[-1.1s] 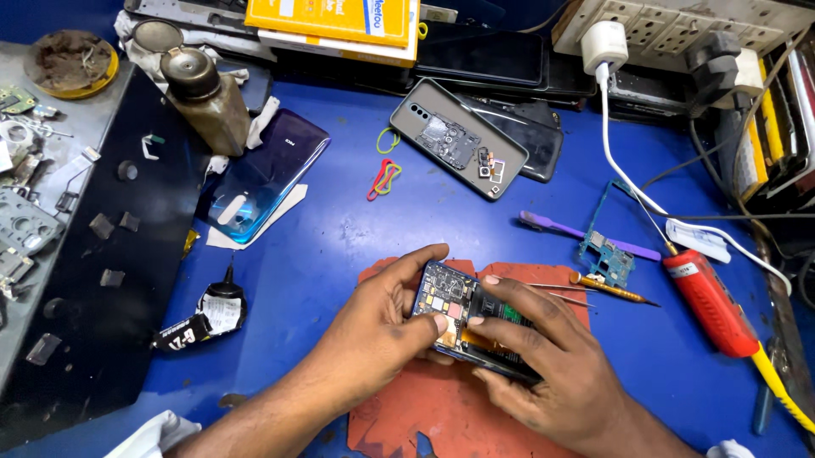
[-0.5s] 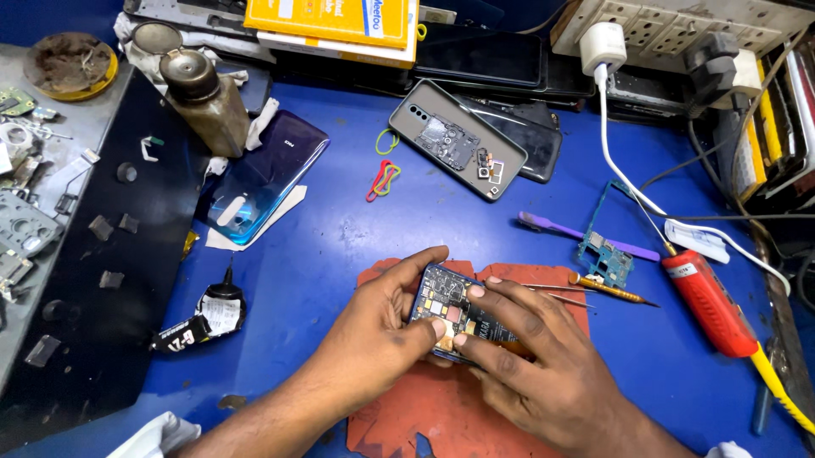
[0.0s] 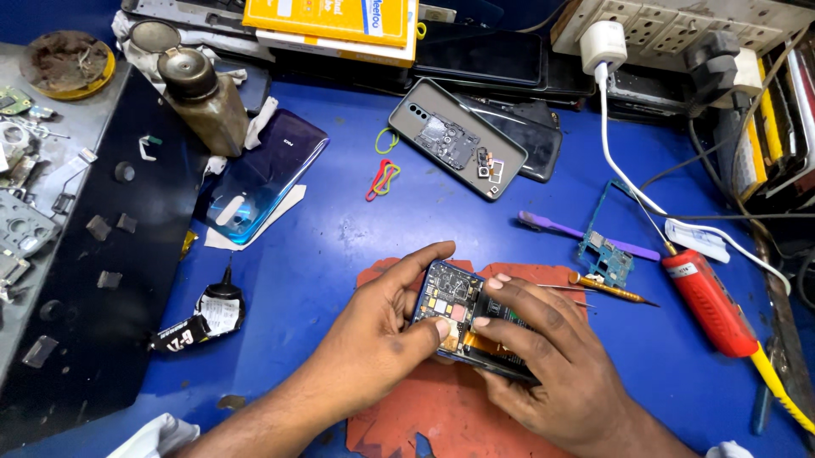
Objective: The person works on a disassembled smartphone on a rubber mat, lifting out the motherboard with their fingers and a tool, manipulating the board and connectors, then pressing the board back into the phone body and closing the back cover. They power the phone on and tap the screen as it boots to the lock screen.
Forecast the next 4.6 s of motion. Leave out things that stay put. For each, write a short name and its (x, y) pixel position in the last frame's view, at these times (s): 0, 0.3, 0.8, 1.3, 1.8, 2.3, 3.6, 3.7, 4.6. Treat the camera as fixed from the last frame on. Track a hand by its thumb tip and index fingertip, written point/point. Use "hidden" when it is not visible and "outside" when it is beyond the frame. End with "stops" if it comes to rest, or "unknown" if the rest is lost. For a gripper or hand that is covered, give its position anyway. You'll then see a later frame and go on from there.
blue-framed smartphone with open back: (479, 324) (478, 323) (475, 326) (470, 317) (479, 334) (447, 328) (441, 337) (433, 325) (415, 309)
left hand: (440, 329)/(451, 248) (441, 328)/(453, 248) (448, 325)/(451, 251) (441, 314)/(443, 245) (447, 316)/(459, 279) (440, 299)/(445, 277) (381, 257)/(468, 270) (367, 243)/(466, 263) (337, 224)/(458, 257)
right hand: (481, 370)/(486, 323) (481, 372)/(484, 319) (482, 374)/(462, 331) (494, 357)/(463, 321) (510, 370)/(488, 312) (489, 374)/(460, 315) (448, 367)/(452, 301) (444, 382)/(442, 327) (465, 373)/(445, 345)

